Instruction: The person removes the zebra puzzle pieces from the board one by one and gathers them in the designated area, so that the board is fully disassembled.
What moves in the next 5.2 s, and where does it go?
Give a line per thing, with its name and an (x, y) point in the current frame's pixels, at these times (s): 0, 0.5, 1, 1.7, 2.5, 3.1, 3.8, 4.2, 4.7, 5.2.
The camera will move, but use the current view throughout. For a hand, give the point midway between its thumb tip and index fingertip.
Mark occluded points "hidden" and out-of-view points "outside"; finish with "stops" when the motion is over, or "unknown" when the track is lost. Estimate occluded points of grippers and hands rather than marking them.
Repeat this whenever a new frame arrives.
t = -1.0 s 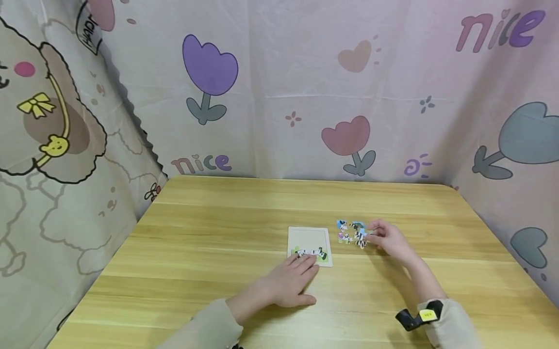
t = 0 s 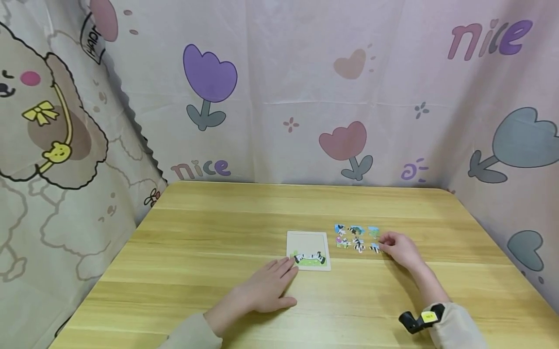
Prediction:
green corner puzzle piece with hoof: (297, 258) (297, 258) (297, 258) (297, 258) (298, 257) (298, 257) (312, 249) (343, 250) (349, 260) (346, 259)
right hand: (377, 246) (377, 244) (346, 238) (299, 252) (295, 262) (295, 261) (311, 251) (341, 254) (347, 260) (343, 260)

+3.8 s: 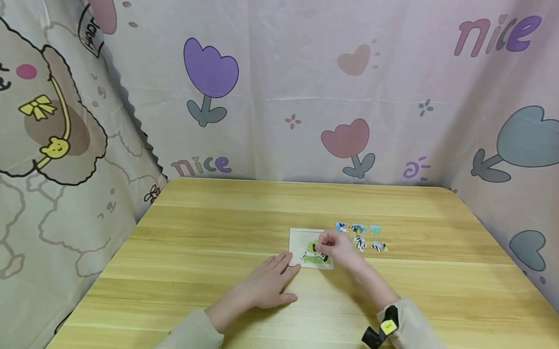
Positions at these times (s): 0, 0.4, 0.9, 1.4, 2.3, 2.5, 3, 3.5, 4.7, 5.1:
green corner puzzle piece with hoof: (314, 247) (344, 249) (351, 259) (347, 258) hidden hidden hidden hidden (346, 257) (346, 257)
grass edge puzzle piece with zebra belly: (310, 259) (310, 259) (310, 259) (310, 259) (310, 259) (310, 259) (310, 259) (310, 257) (349, 247) (362, 257)
right hand: (313, 250) (343, 252) (348, 259) (344, 258) (323, 250) (313, 250) (310, 259) (311, 261) (348, 248) (360, 258)

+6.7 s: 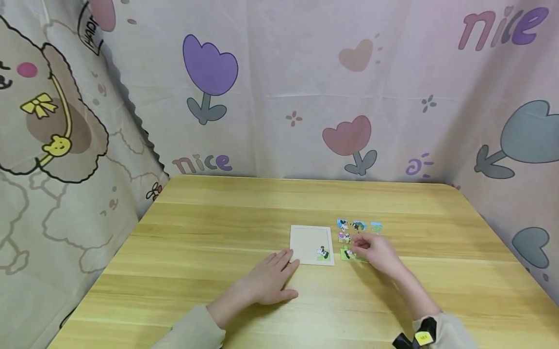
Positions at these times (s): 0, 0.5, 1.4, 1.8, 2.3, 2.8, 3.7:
green corner puzzle piece with zebra hind leg: (323, 254) (323, 254) (323, 252) (324, 253) (348, 252) (380, 254) (384, 257)
right hand: (347, 247) (320, 252) (318, 256) (321, 252) (346, 248) (378, 251) (380, 256)

